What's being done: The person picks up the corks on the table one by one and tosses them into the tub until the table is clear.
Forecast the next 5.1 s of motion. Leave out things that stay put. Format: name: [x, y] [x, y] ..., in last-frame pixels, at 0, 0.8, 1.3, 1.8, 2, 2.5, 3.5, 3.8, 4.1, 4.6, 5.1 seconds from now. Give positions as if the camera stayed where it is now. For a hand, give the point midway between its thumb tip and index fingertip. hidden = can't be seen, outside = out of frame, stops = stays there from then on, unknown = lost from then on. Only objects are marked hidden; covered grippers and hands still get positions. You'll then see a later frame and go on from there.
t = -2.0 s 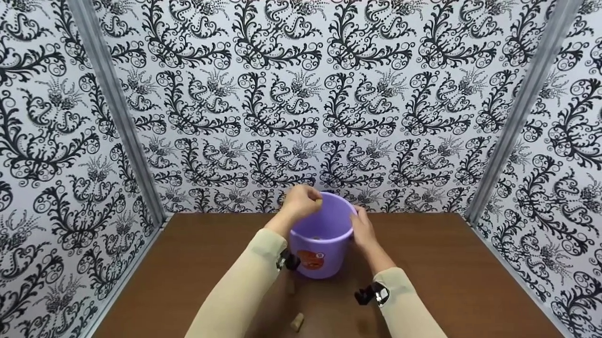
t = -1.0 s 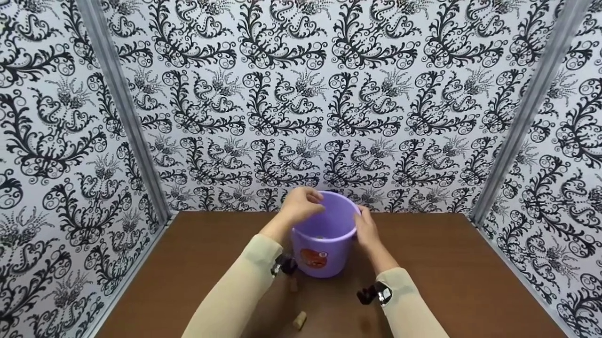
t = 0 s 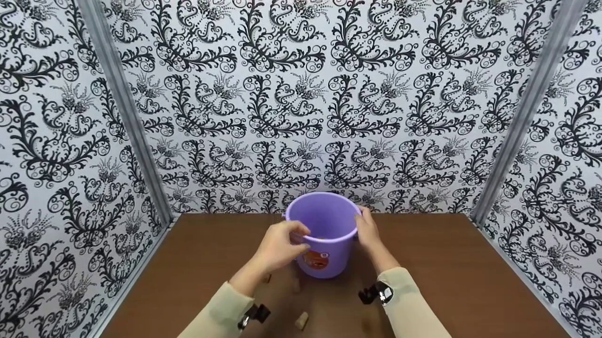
light tan cork: [302, 321] [302, 321] [302, 321] [302, 318] [301, 317] [301, 315] [304, 318] [308, 316] [305, 304] [303, 287] [310, 271]
left hand: [311, 245] [311, 299] [311, 314] [313, 322] [311, 324] [305, 322] [307, 325] [310, 319] [309, 307] [307, 289] [315, 275]

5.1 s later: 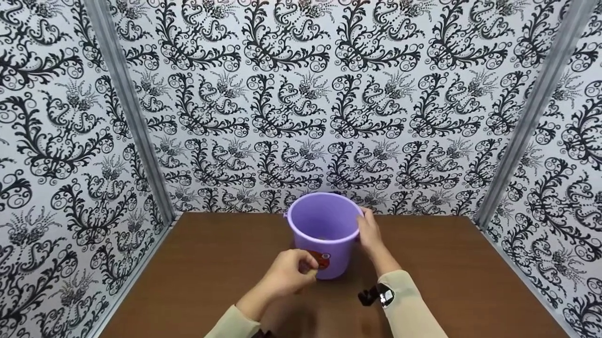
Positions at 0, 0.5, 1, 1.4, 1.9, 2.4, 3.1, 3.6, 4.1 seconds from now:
light tan cork: [311, 271] [310, 253] [313, 236] [316, 224] [320, 209] hidden hidden hidden hidden
left hand: [317, 276] [316, 256] [319, 238] [321, 227] [325, 211] [325, 208] [318, 207] [315, 237] [307, 255]

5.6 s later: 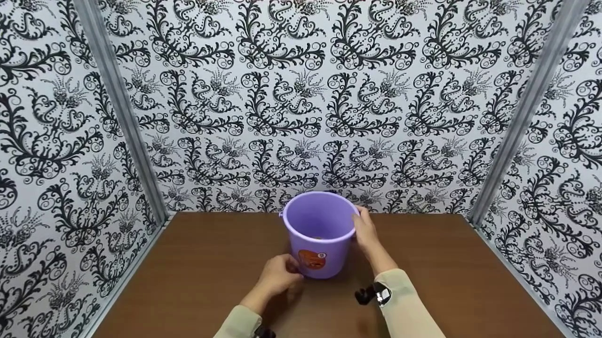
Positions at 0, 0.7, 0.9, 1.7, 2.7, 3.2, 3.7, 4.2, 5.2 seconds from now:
brown cork: [292, 290] hidden hidden hidden [291, 263] [290, 246] [292, 235] [297, 226] hidden
left hand: [300, 277] [299, 288] [298, 287] [297, 290] [293, 267] [294, 249] [295, 238] [302, 229] [316, 209]

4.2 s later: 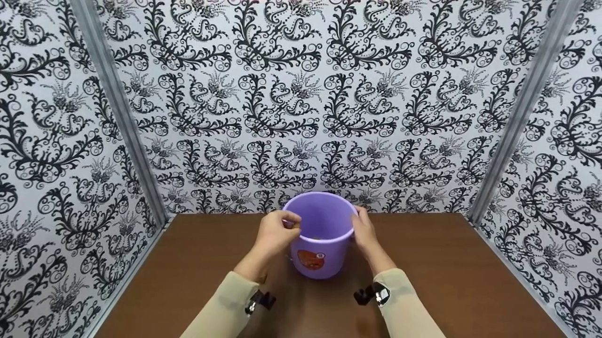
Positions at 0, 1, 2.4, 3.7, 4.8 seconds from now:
left hand: [300, 229] [315, 209] [314, 209] [279, 253] [268, 259]

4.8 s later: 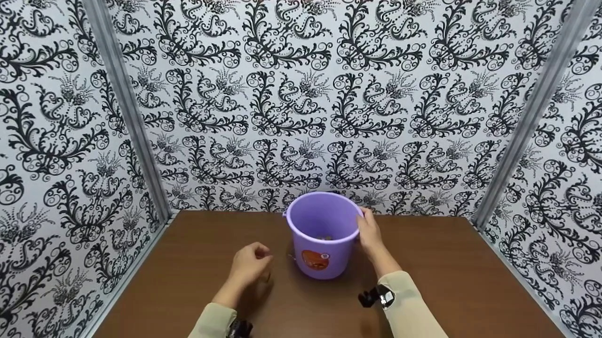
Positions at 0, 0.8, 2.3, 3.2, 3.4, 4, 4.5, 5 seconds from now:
brown cork: [266, 277] [266, 277] hidden hidden hidden [288, 253] [294, 236] [299, 227]
left hand: [272, 258] [272, 268] [265, 276] [273, 269] [279, 265] [291, 255] [299, 240] [304, 230]

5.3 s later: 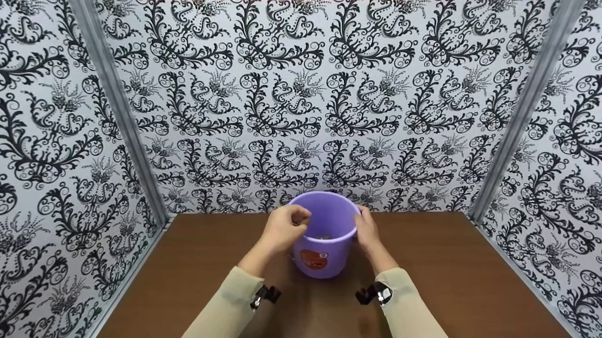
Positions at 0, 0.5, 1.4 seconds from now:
brown cork: [304, 221] [316, 212] hidden
left hand: [308, 224] [321, 215] [320, 207]

